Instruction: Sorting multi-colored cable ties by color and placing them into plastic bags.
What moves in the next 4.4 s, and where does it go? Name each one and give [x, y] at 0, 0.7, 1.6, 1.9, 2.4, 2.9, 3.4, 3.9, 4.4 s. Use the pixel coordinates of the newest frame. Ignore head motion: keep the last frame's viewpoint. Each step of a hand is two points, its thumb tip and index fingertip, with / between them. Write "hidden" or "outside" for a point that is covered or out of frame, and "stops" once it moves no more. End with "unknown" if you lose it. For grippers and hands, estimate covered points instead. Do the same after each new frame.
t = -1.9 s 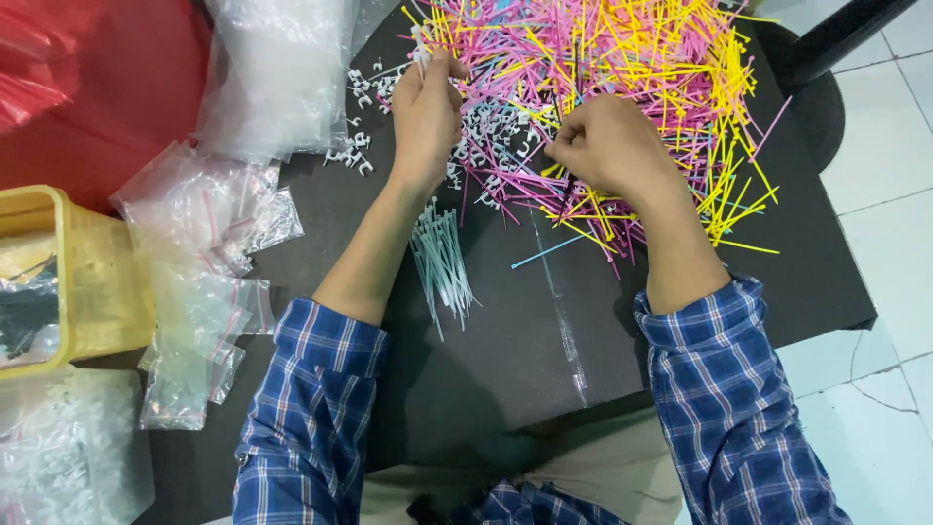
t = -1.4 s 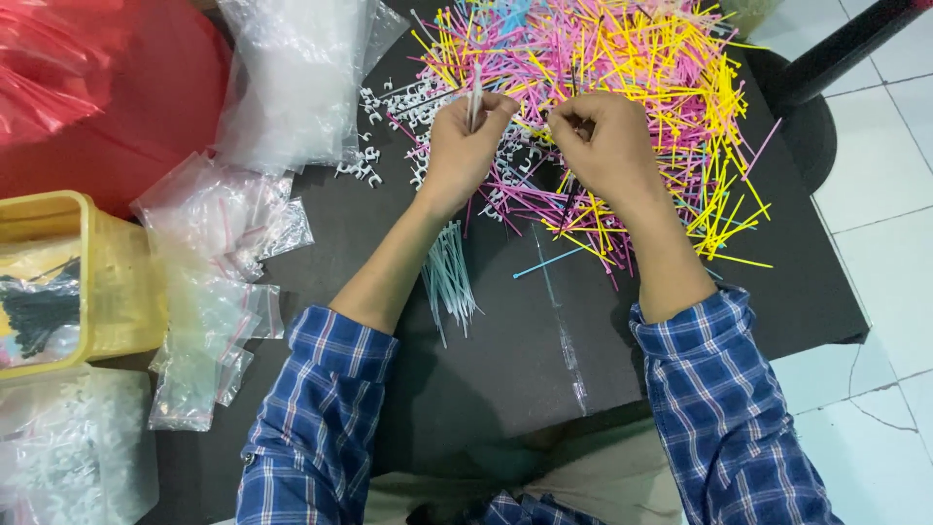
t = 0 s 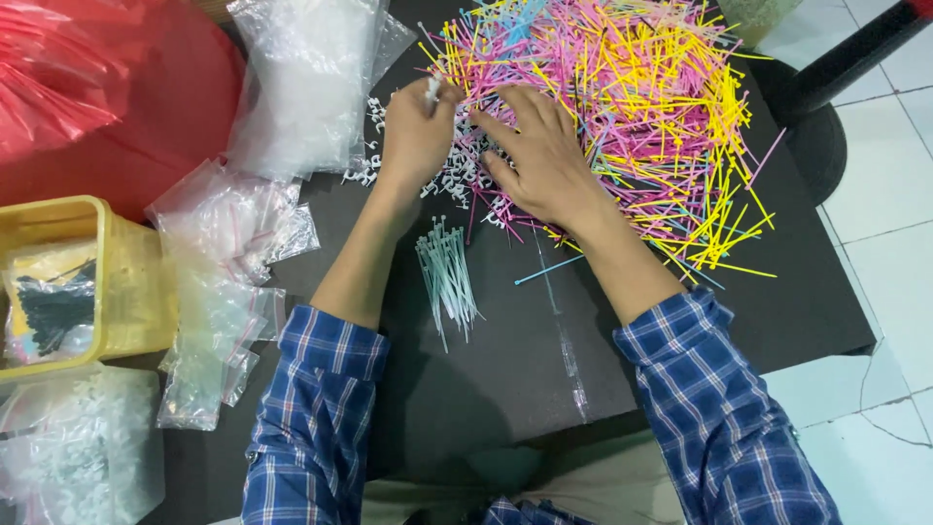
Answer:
small bunch of white cable ties: [433, 92] [450, 118] [445, 102] [454, 103] [488, 120] [482, 134] [480, 189] [464, 267] [460, 280]
left hand: [449, 93]/[467, 101] [461, 123]/[459, 131] [469, 100]/[466, 114] [471, 102]/[468, 117] [499, 101]/[513, 128] [473, 82]/[495, 99] [475, 140]/[498, 157] [401, 235]/[409, 226] [481, 303]/[438, 210]
right hand: [486, 154]/[473, 111] [485, 177]/[487, 146] [527, 151]/[547, 110] [525, 177]/[497, 157] [543, 108]/[533, 77] [529, 117]/[510, 123] [471, 189]/[468, 204] [473, 270]/[484, 283] [484, 230]/[474, 226]

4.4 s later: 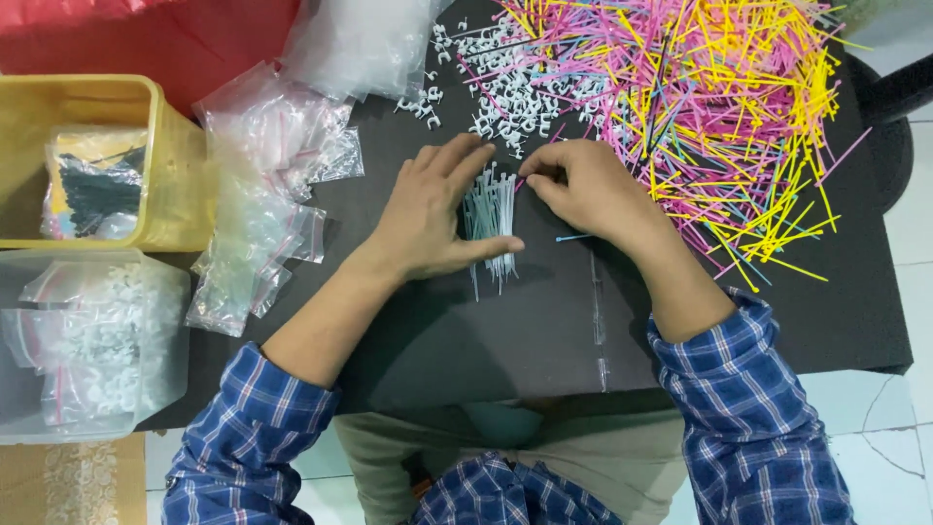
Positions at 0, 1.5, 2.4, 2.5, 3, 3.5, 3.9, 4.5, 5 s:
left hand: [522, 252]/[491, 151] [484, 303]/[467, 161] [487, 330]/[446, 164] [496, 339]/[457, 168] [514, 323]/[469, 159] [508, 316]/[437, 158] [532, 317]/[452, 184] [423, 145]/[389, 109] [400, 87]/[375, 52]
right hand: [532, 181]/[521, 176] [519, 190]/[496, 168] [524, 293]/[512, 168] [521, 304]/[511, 172] [520, 304]/[511, 173] [521, 268]/[517, 173] [512, 260]/[498, 161] [501, 198]/[486, 167] [508, 177]/[497, 161]

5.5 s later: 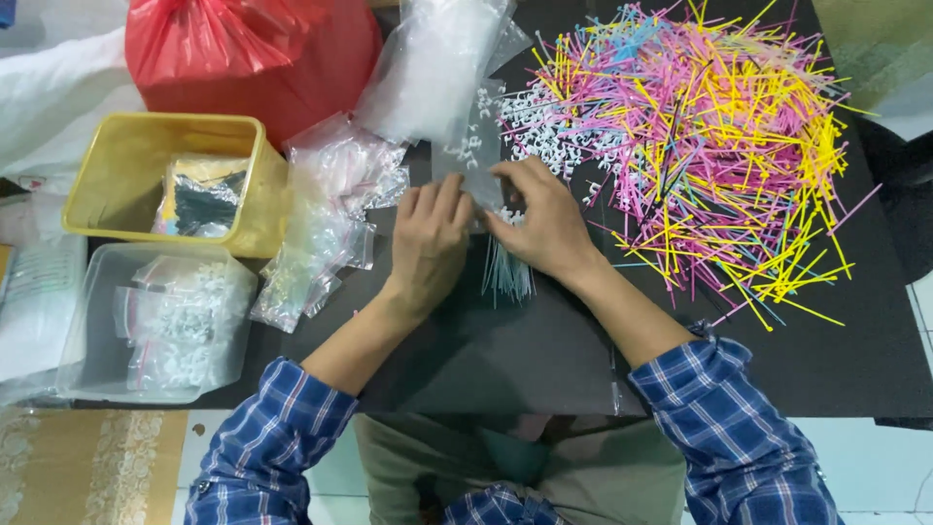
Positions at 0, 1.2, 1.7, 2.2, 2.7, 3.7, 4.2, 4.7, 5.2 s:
large bundle of white cable ties: [507, 265] [507, 265] [507, 265] [507, 265] [496, 245] [498, 245] [505, 258] [490, 258] [490, 240]
clear plastic bag: [469, 150] [450, 200] [453, 203] [450, 206] [451, 217] [433, 184] stops
left hand: [470, 200]/[465, 199] [438, 194]/[449, 160] [437, 190]/[449, 160] [433, 189]/[449, 162] [431, 185]/[449, 160] [443, 211]/[427, 211] [445, 216]/[447, 213] [455, 219]/[462, 215] [464, 221]/[468, 221]
right hand: [479, 213]/[491, 172] [444, 277]/[450, 246] [424, 310]/[453, 244] [411, 342]/[428, 258] [457, 283]/[502, 230] [510, 269]/[525, 273] [521, 273]/[527, 273] [505, 276]/[508, 271] [485, 260]/[486, 259]

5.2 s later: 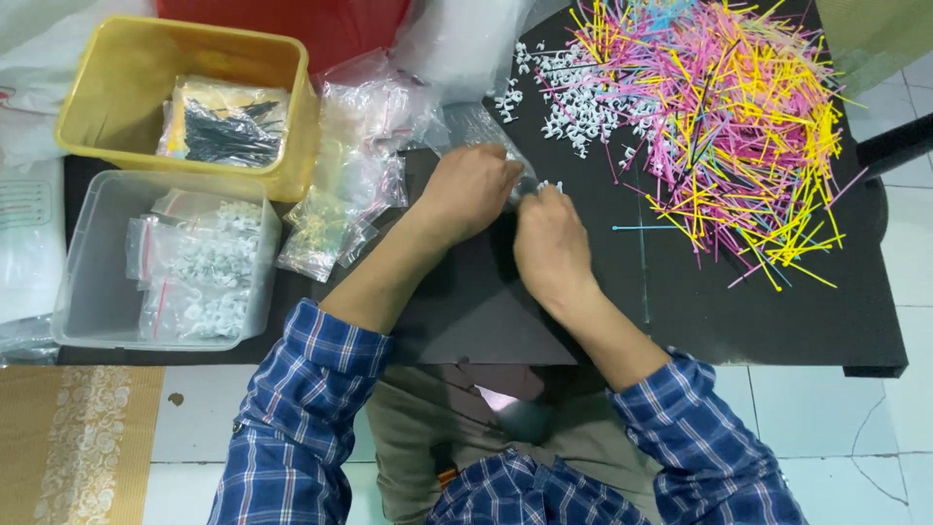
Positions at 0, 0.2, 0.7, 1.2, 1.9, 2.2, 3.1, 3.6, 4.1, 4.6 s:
large bundle of white cable ties: [539, 197] [528, 196] [525, 209] [530, 201] [522, 201] [532, 224] [529, 215] [527, 210] [527, 210] [507, 246]
clear plastic bag: [481, 140] [479, 137] [473, 140] [477, 137] [486, 140] [494, 156] [550, 57] [505, 220] [510, 229] [497, 243]
left hand: [511, 177]/[511, 179] [509, 174]/[500, 180] [496, 171]/[487, 181] [495, 170]/[495, 172] [519, 187]/[522, 184] [509, 203]/[512, 193] [528, 48]/[535, 59] [524, 228]/[503, 169] [529, 336]/[527, 214] [503, 272]/[487, 240]
right hand: [529, 218]/[529, 217] [519, 220]/[518, 205] [547, 230]/[556, 223] [569, 222]/[571, 224] [539, 207]/[551, 185] [549, 193]/[542, 178] [623, 61]/[621, 89] [553, 286]/[560, 293] [569, 289]/[578, 303] [534, 270]/[530, 240]

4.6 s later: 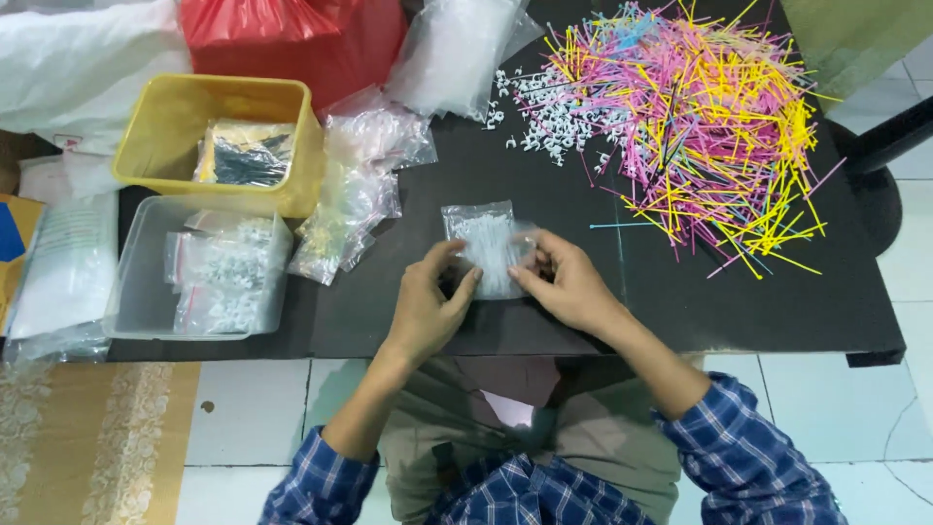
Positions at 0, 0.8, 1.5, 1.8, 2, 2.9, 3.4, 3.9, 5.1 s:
large bundle of white cable ties: [487, 249] [513, 239] [354, 224] [213, 113] [233, 155] stops
clear plastic bag: [485, 251] [519, 238] [357, 220] [215, 113] [231, 153] stops
left hand: [482, 272]/[469, 244] [476, 295]/[416, 218] [302, 245]/[253, 189] [162, 126]/[116, 76] [180, 133]/[67, 79] [558, 71]/[559, 68] [538, 126]/[542, 110] [538, 134]/[542, 116] [592, 116]/[599, 110]
right hand: [513, 270]/[510, 244] [537, 255]/[516, 241] [402, 257]/[409, 184] [259, 172]/[246, 131] [286, 173]/[274, 149] [527, 159]/[526, 161] [579, 146]/[589, 126] [624, 112]/[629, 90] [680, 108]/[677, 120]

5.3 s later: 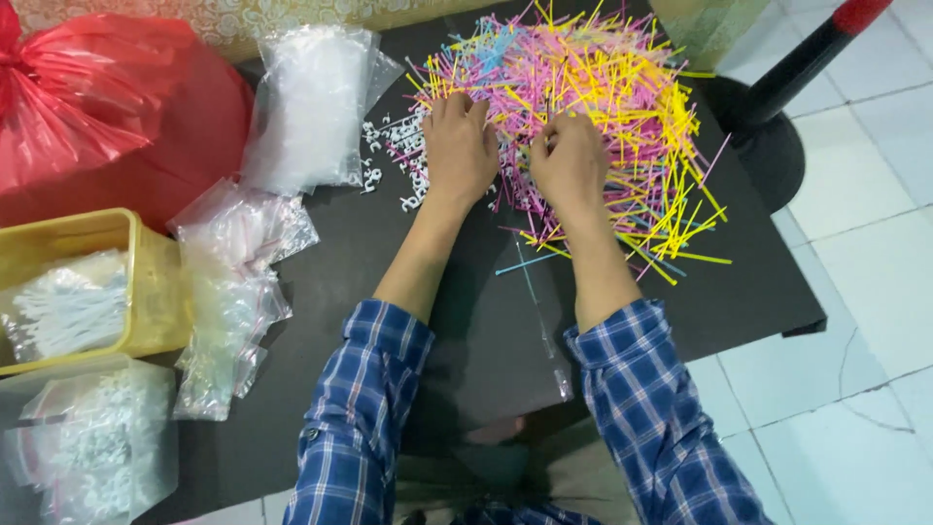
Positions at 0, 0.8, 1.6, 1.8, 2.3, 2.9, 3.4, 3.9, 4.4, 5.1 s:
left hand: [490, 128]/[486, 111] [501, 142]/[488, 107] [415, 140]/[422, 132] [391, 162]/[397, 148] [426, 133]/[428, 99] [437, 153]/[449, 121] [451, 136]/[458, 108] [442, 138]/[456, 134] [456, 160]/[467, 138] [445, 207]/[430, 149]
right hand: [540, 134]/[543, 141] [514, 133]/[546, 90] [476, 165]/[467, 161] [455, 175]/[447, 157] [447, 160]/[455, 123] [457, 183]/[453, 149] [481, 158]/[495, 118] [492, 146]/[493, 126] [476, 164]/[469, 136] [480, 191]/[453, 153]

